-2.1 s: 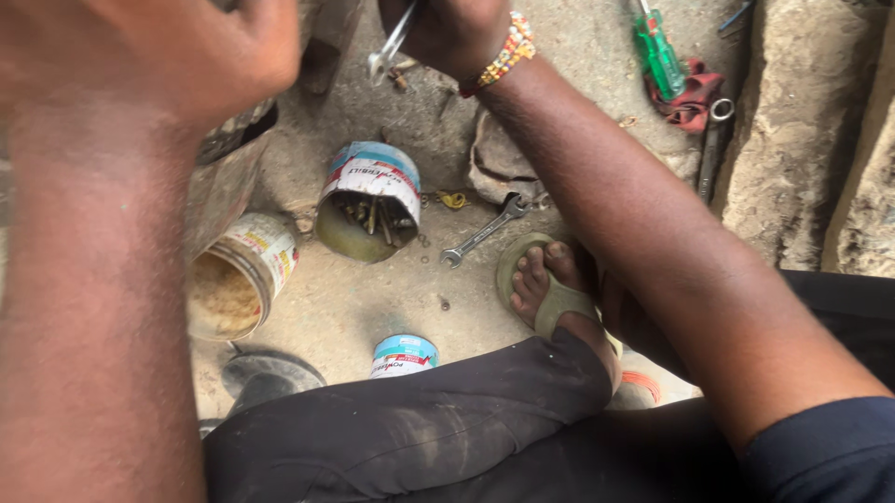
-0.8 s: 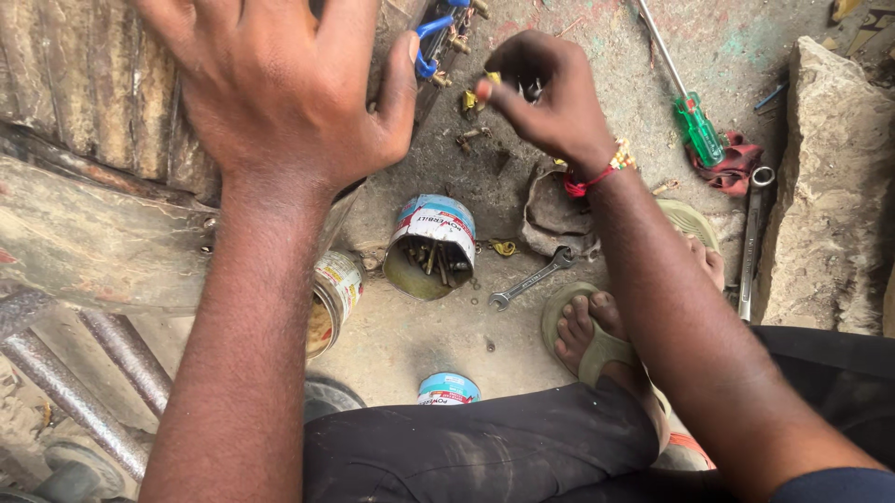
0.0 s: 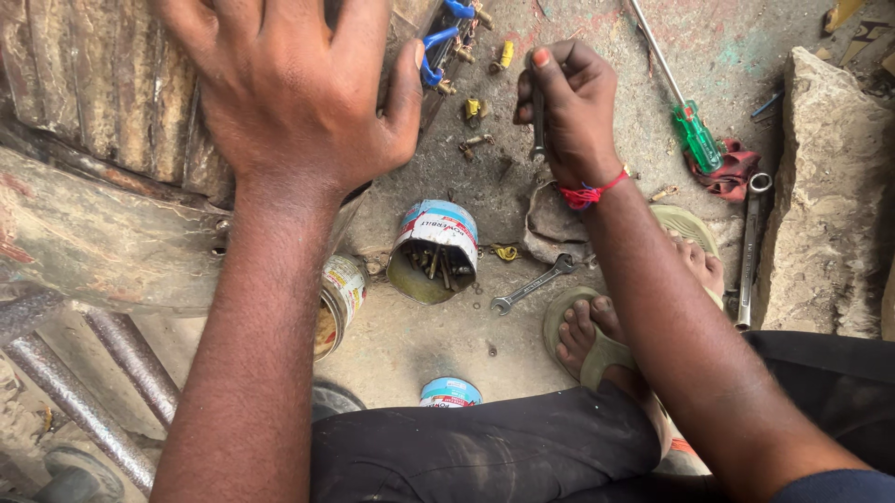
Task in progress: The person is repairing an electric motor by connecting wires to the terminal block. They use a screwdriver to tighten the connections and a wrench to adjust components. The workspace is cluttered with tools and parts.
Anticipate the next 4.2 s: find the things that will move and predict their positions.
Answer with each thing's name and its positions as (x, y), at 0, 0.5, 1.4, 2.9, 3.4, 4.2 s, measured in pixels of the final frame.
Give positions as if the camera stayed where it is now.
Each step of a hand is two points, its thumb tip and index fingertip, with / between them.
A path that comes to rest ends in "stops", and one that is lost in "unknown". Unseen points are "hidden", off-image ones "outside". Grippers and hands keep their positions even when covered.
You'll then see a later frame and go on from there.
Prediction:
small silver open-ended wrench: (538, 115) (517, 70) (501, 93) (489, 49) (491, 108) (465, 119)
left hand: (367, 67)/outside (372, 68)/(357, 11) (378, 71)/(359, 1) (379, 48)/(363, 26) (373, 54)/(355, 6) (373, 55)/(357, 14)
right hand: (537, 51)/(531, 68) (494, 66)/(499, 53) (491, 81)/(495, 85) (479, 50)/(488, 52) (485, 76)/(481, 85) (479, 83)/(471, 109)

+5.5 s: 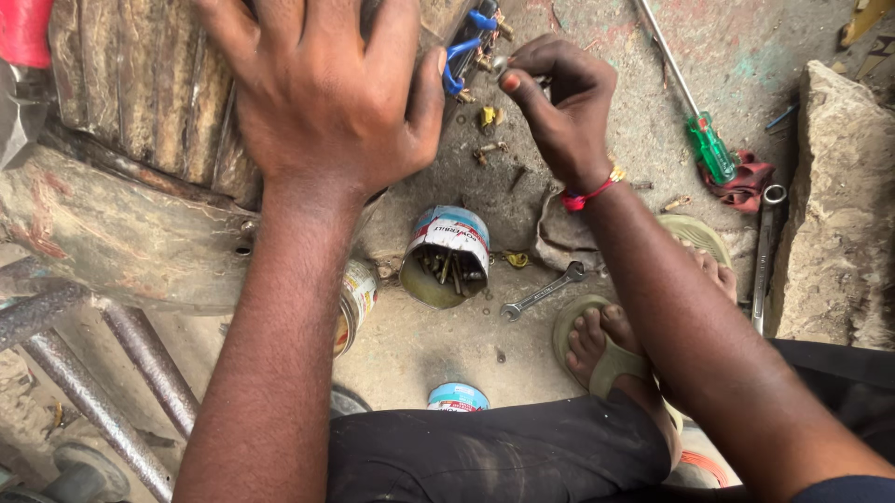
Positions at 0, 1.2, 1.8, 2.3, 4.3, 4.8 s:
small silver open-ended wrench: (529, 78) (531, 32) (525, 45) (499, 131) (516, 60) (522, 66)
left hand: (396, 67)/outside (398, 60)/(388, 15) (401, 59)/(384, 32) (402, 63)/outside (403, 51)/(392, 25) (398, 64)/(387, 35)
right hand: (504, 74)/(511, 75) (521, 44)/(536, 34) (499, 55)/(518, 47) (498, 102)/(502, 121) (490, 58)/(513, 60) (512, 72)/(529, 76)

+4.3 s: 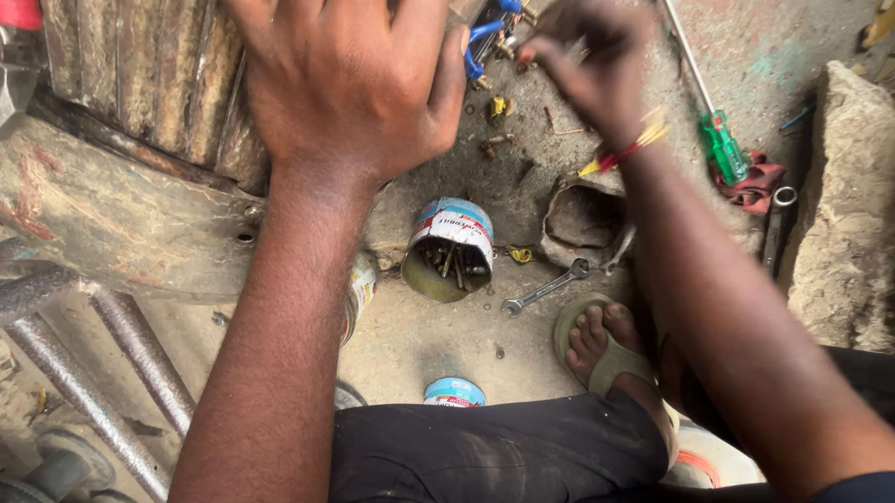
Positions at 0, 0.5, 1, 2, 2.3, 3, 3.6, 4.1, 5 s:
small silver open-ended wrench: (538, 45) (542, 51) (542, 44) (540, 28) (528, 40) (521, 49) (489, 58) (502, 78) (485, 87)
left hand: (422, 35)/(412, 5) (416, 49)/(406, 17) (413, 34)/(401, 18) (416, 50)/(410, 11) (409, 51)/(403, 8) (394, 47)/(386, 1) (399, 34)/(381, 10) (398, 43)/(383, 9) (400, 42)/(380, 26)
right hand: (511, 43)/(535, 45) (531, 57)/(549, 62) unknown

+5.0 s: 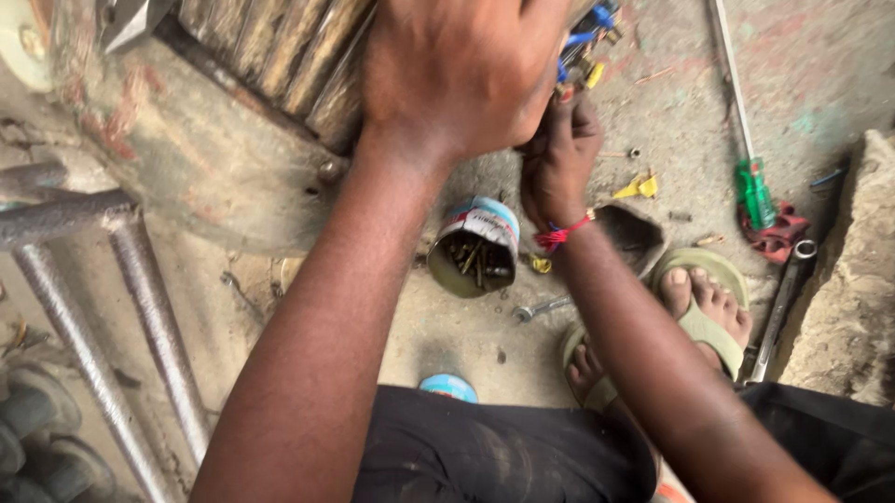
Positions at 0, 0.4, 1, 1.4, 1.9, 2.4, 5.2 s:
small silver open-ended wrench: (579, 100) (572, 102) (564, 104) (601, 101) (643, 98) (677, 34) (677, 34)
left hand: (539, 35)/(531, 15) (525, 33)/outside (544, 31)/(543, 1) (552, 27)/(545, 6) (553, 32)/outside (558, 33)/outside (529, 29)/outside
right hand: (563, 94)/(552, 116) (576, 109)/(574, 129) (585, 89)/(569, 115) (568, 102)/(539, 81) (636, 97)/(660, 90) (566, 72)/outside (558, 128)/(552, 104)

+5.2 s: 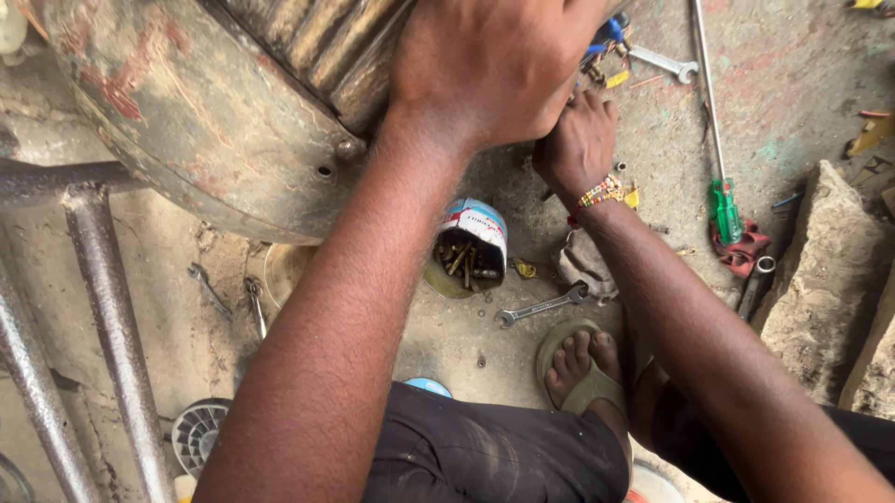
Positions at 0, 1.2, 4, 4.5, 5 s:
left hand: (559, 35)/outside (563, 28)/(578, 6) unknown
right hand: (553, 139)/(549, 114) (566, 104)/(576, 102) (476, 238)/(469, 197) (503, 228)/(481, 234) (477, 248)/(473, 242)

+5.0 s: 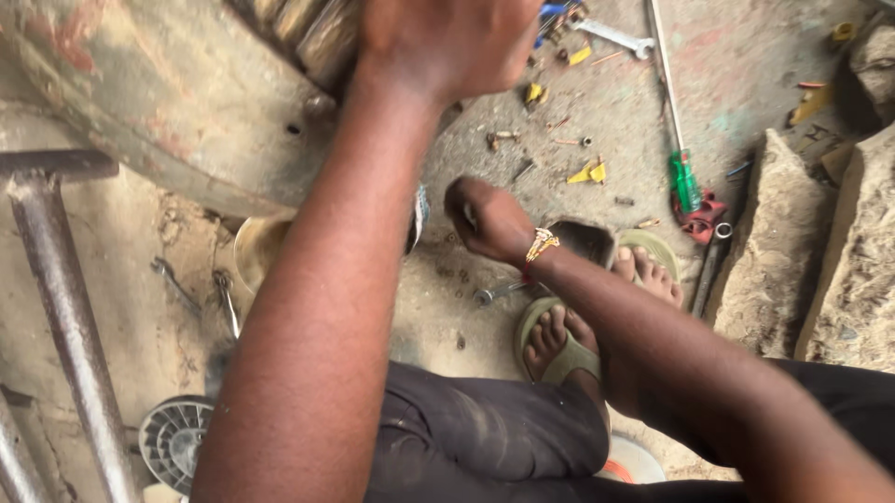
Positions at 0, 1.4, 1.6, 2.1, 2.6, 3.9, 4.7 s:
left hand: (517, 9)/(505, 18) outside outside outside outside outside outside
right hand: (460, 213)/(456, 207) (556, 77)/(565, 63) stops

